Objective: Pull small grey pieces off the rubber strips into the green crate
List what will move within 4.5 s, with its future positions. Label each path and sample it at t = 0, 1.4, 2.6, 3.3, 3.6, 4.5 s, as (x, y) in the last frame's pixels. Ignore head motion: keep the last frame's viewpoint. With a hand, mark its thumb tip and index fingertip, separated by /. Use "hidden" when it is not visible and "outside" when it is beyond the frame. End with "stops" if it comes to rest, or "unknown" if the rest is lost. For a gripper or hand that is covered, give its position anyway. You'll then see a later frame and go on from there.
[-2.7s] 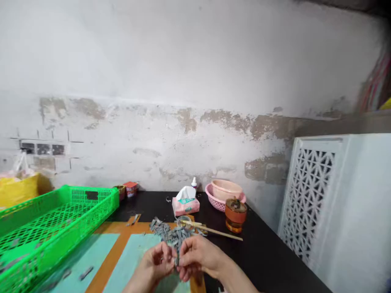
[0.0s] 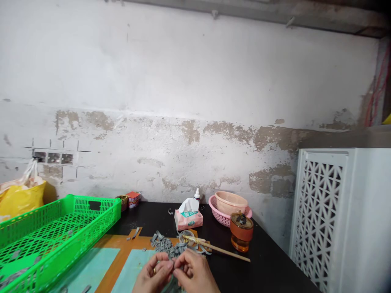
small grey rubber piece: (173, 265) (175, 267) (178, 267) (178, 271) (177, 272) (177, 274)
left hand: (173, 261)/(168, 259) (175, 262)/(170, 262) (179, 267)/(180, 271) (179, 272)/(181, 268) stops
right hand: (174, 271)/(177, 271) (174, 274)/(180, 258) (182, 275)/(184, 253) (182, 275)/(185, 255) (182, 277)/(184, 258) (180, 276)/(184, 261)

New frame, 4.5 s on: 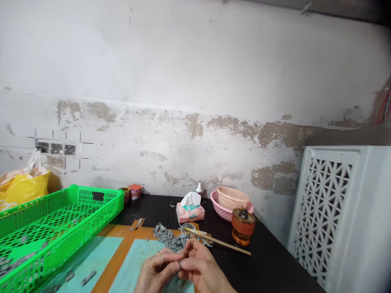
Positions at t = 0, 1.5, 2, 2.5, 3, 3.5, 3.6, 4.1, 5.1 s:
small grey rubber piece: (180, 264) (179, 262) (180, 262) (178, 254) (179, 261) (179, 260) (181, 260) (179, 264) (179, 262)
right hand: (183, 266)/(187, 252) (181, 264)/(188, 254) (181, 265)/(188, 251) (178, 256)/(186, 251) (181, 263)/(186, 247) (182, 263)/(190, 251) (182, 264)/(191, 250) (180, 268)/(189, 251) (187, 265)/(178, 265)

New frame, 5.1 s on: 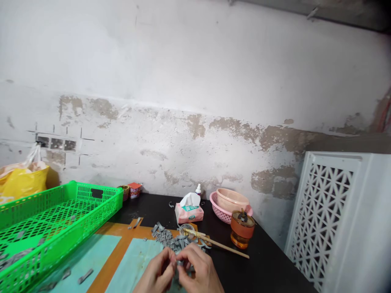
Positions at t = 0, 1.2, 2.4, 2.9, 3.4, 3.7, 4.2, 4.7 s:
left hand: (180, 257)/(174, 270) (179, 257)/(177, 274) outside unknown
right hand: (186, 267)/(177, 266) (175, 258)/(174, 261) (175, 269)/(170, 275) (171, 266)/(168, 267) (175, 275)/(179, 258) (174, 278)/(179, 259) (174, 277)/(179, 258) (169, 281)/(176, 264)

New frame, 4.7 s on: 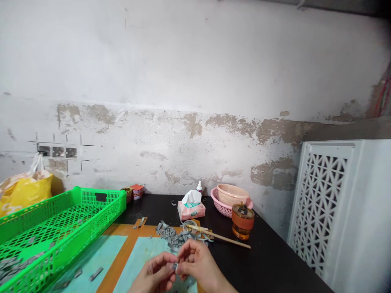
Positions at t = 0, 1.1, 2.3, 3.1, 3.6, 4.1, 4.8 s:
small grey rubber piece: (175, 267) hidden hidden (220, 290) (193, 256) (191, 254) (190, 255)
right hand: (174, 273)/(180, 258) (180, 281)/(178, 278) unknown

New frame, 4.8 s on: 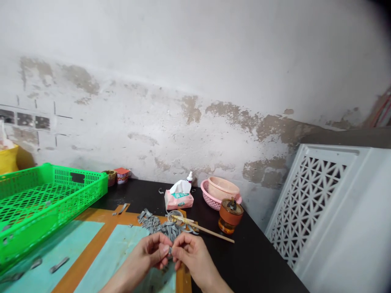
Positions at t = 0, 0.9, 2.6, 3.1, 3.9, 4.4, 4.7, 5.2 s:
small grey rubber piece: (170, 252) (169, 260) hidden hidden (163, 244) (165, 249) (162, 252) (163, 254)
left hand: (175, 247)/(171, 251) (175, 253)/(170, 261) unknown
right hand: (169, 249)/(174, 252) (168, 257)/(168, 259) unknown

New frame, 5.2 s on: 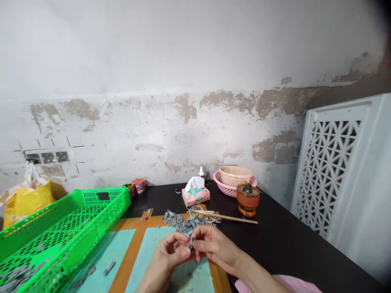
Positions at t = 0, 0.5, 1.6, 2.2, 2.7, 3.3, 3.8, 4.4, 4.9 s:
left hand: (192, 248)/(188, 244) (197, 256)/(191, 246) (194, 249)/(195, 246) (192, 246)/(193, 243) (189, 247)/(192, 244) (192, 245)/(188, 248) (191, 245)/(189, 252) (190, 246)/(187, 253) (187, 242)/(185, 252)
right hand: (193, 246)/(194, 242) (192, 256)/(196, 250) (194, 251)/(197, 239) (192, 249)/(194, 238) (191, 247)/(194, 236) (190, 248)/(195, 237) (190, 249)/(194, 240) (186, 250)/(189, 244) (186, 247)/(186, 244)

